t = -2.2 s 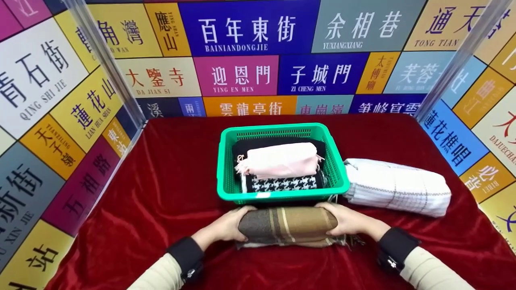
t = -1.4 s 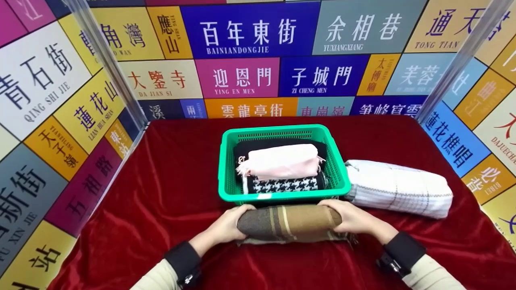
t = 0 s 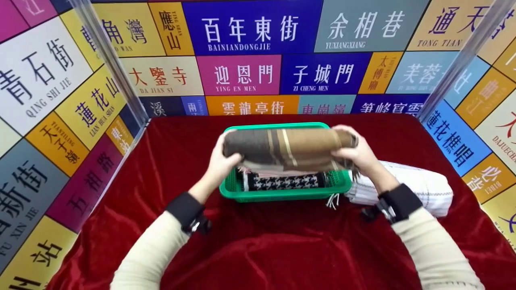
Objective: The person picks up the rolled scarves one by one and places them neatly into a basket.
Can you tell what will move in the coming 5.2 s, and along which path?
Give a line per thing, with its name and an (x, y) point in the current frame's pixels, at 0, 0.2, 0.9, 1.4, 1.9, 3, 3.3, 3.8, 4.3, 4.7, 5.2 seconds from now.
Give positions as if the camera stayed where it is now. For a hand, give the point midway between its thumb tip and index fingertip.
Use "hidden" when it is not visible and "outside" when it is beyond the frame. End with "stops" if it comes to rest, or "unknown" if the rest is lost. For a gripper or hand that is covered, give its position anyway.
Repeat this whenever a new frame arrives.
brown plaid rolled scarf: (289, 148) (287, 134) (280, 129) (278, 140) (279, 136) stops
white checked rolled scarf: (401, 185) (401, 185) (401, 185) (401, 185) (401, 185) (401, 185) (398, 184) (398, 184) (400, 183) (412, 176) (363, 189)
left hand: (243, 139) (242, 128) (243, 129) (244, 142) (243, 138) (263, 196) (267, 216) (257, 216) (255, 214) stops
right hand: (336, 137) (333, 123) (326, 125) (318, 139) (332, 135) (391, 178) (387, 177) (386, 177) (395, 174) (417, 168) (379, 180)

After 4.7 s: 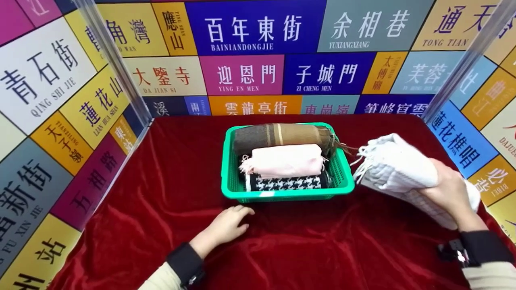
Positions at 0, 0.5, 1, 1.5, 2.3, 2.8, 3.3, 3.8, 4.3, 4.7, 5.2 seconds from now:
white checked rolled scarf: (416, 178) (366, 192) (305, 240) (295, 234) (297, 239) (298, 240) (297, 241) (297, 238) (299, 204) (295, 154) (293, 119)
left hand: (256, 214) (255, 213) (258, 204) (268, 210) (267, 230) (263, 232) (263, 232) (262, 227) (255, 192) (252, 141) (251, 109)
right hand: (422, 169) (383, 182) (308, 220) (289, 222) (329, 226) (337, 226) (337, 226) (340, 223) (347, 183) (348, 139) (344, 114)

